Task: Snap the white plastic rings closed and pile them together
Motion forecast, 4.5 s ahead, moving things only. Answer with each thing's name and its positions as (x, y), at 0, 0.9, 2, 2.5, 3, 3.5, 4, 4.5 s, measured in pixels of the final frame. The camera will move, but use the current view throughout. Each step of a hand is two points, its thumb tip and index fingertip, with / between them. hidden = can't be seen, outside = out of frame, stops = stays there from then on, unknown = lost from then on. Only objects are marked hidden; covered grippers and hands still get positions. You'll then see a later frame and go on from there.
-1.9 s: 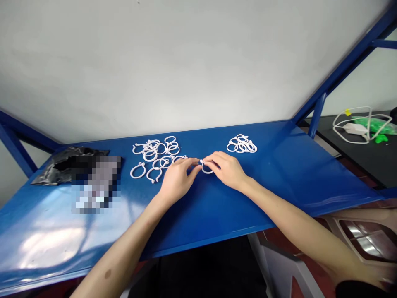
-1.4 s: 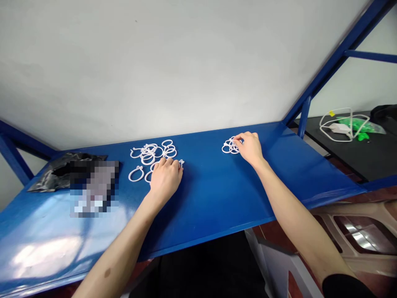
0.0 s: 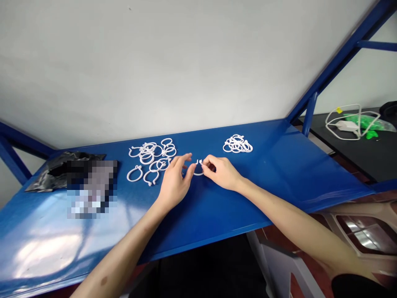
white plastic ring: (198, 168) (201, 175) (238, 141) hidden hidden hidden hidden hidden
white plastic ring: (171, 152) (171, 152) (178, 154) (200, 164) (201, 164) (200, 174) (217, 157) (229, 148)
white plastic ring: (169, 148) (169, 148) (169, 148) (169, 148) (169, 148) (169, 148) (169, 148) (178, 156)
white plastic ring: (166, 142) (166, 142) (169, 149) stops
left hand: (194, 165)/(194, 158) (198, 170)/(198, 175) (179, 158)/(181, 160) (201, 172)/(205, 173) (195, 162)/(197, 163) (193, 170)/(198, 172) (186, 162)/(184, 155) (184, 164)/(182, 157)
right hand: (203, 167)/(205, 170) (199, 172)/(198, 177) (233, 136)/(232, 134) (204, 162)/(199, 157) (205, 162)/(202, 157) (201, 172)/(199, 174) (217, 151)/(217, 153) (226, 144)/(226, 144)

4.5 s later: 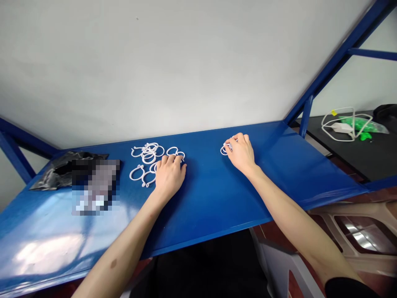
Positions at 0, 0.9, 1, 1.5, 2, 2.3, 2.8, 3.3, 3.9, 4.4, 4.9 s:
white plastic ring: (179, 156) (180, 158) (181, 159) (191, 158) (203, 170) (200, 168) (202, 164) (202, 168) (208, 167) (234, 156) (234, 156)
white plastic ring: (172, 151) (172, 151) (172, 151) (181, 156) (182, 159) (182, 159) (182, 159) (182, 159) (182, 159) (184, 161) (186, 164)
left hand: (184, 164)/(182, 158) (182, 164)/(183, 162) (182, 164)/(184, 162) (193, 163)/(194, 162) (198, 163)/(201, 161) (195, 161)/(197, 163) (199, 163)/(197, 163) (198, 166)/(198, 166) (196, 165)/(196, 161) (187, 166)/(188, 164) (190, 167)/(190, 168)
right hand: (225, 145)/(225, 145) (223, 152)/(224, 146) (224, 151)/(224, 145) (205, 162)/(201, 155) (203, 164)/(200, 169) (203, 163)/(199, 160) (204, 162)/(202, 159) (202, 166)/(201, 168) (207, 161)/(203, 162) (235, 151)/(235, 152) (236, 151)/(239, 152)

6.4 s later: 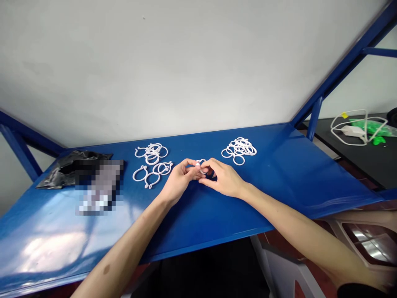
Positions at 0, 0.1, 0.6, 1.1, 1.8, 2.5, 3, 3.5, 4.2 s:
white plastic ring: (202, 165) (202, 166) (206, 168) (205, 173) (214, 170) (239, 154) (237, 151) hidden hidden
white plastic ring: (164, 168) (164, 168) (164, 168) (164, 168) (164, 168) (170, 167) (174, 166) (180, 168) (181, 168)
white plastic ring: (159, 169) (159, 169) (159, 169) (159, 169) (159, 169) hidden hidden (176, 168) (178, 169)
left hand: (203, 165)/(199, 166) (205, 167)/(200, 169) (202, 164)/(201, 163) (201, 166)/(202, 169) (203, 168)/(203, 167) (177, 168)/(179, 165) (175, 168)/(178, 163) (178, 167)/(180, 163) (179, 162)/(183, 160)
right hand: (200, 182)/(200, 171) (201, 176)/(203, 172) (208, 165)/(207, 163) (205, 169)/(207, 173) (214, 162)/(211, 165) (242, 153)/(244, 154) (232, 149)/(234, 150) (207, 174)/(207, 172) (206, 175)/(206, 173)

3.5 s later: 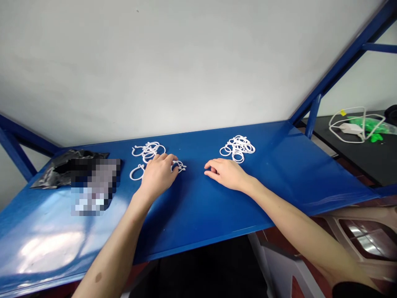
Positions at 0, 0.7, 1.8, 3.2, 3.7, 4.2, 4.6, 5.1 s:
white plastic ring: (178, 166) (179, 166) (203, 166) (204, 172) (205, 173) (205, 177) (211, 164) (248, 154)
white plastic ring: (174, 166) (176, 167) (202, 172) (184, 164) stops
left hand: (176, 165)/(178, 162) (177, 161)/(181, 158) (211, 182)/(202, 156) (201, 165)/(203, 168) (199, 168)/(203, 171) (195, 171)/(202, 175) (197, 165)/(197, 160) (184, 168)/(181, 161)
right hand: (206, 172)/(205, 170) (205, 174)/(204, 172) (205, 163)/(207, 167) (204, 167)/(205, 171) (205, 170)/(202, 172) (206, 173)/(204, 178) (210, 158)/(207, 159) (248, 151)/(247, 152)

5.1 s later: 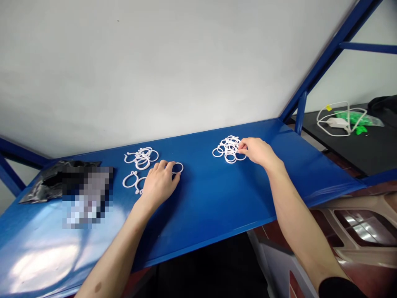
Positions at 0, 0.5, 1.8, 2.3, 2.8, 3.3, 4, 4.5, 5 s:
white plastic ring: (177, 168) (180, 166) (196, 169) (198, 177) (232, 145) (227, 147) hidden hidden hidden
white plastic ring: hidden hidden hidden hidden hidden hidden (187, 161) (199, 170) (198, 174)
left hand: (178, 172)/(175, 165) (178, 171)/(177, 167) (193, 167)/(194, 168) (192, 171)/(196, 175) (160, 162)/(158, 153) (161, 162)/(161, 164) (189, 169)/(191, 170) (191, 169)/(188, 162) (194, 168)/(198, 171)
right hand: (241, 150)/(241, 152) (239, 140)/(239, 140) (199, 167)/(193, 165) (198, 173)/(192, 175) (228, 142)/(225, 140) (221, 146)/(221, 147) (207, 156)/(204, 157) (201, 165)/(200, 164) (199, 168)/(199, 172)

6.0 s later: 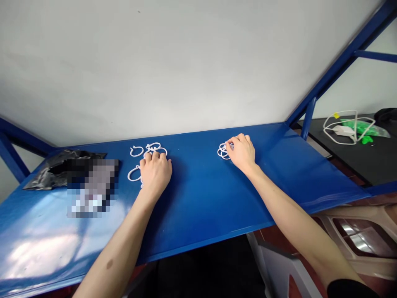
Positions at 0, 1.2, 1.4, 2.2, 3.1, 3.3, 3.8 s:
white plastic ring: (161, 152) (203, 163) (201, 167) (194, 164) (229, 149) (228, 149) hidden
left hand: (169, 160)/(166, 159) (198, 167)/(198, 162) (199, 165)/(200, 167) (194, 157)/(193, 163) (159, 159)/(157, 154) (159, 159)/(158, 157) (162, 158)/(158, 151)
right hand: (227, 142)/(228, 145) (208, 161)/(206, 159) (206, 165)/(203, 165) (198, 175)/(198, 171) (226, 149)/(225, 150) (224, 149)/(225, 148) (217, 153)/(216, 153)

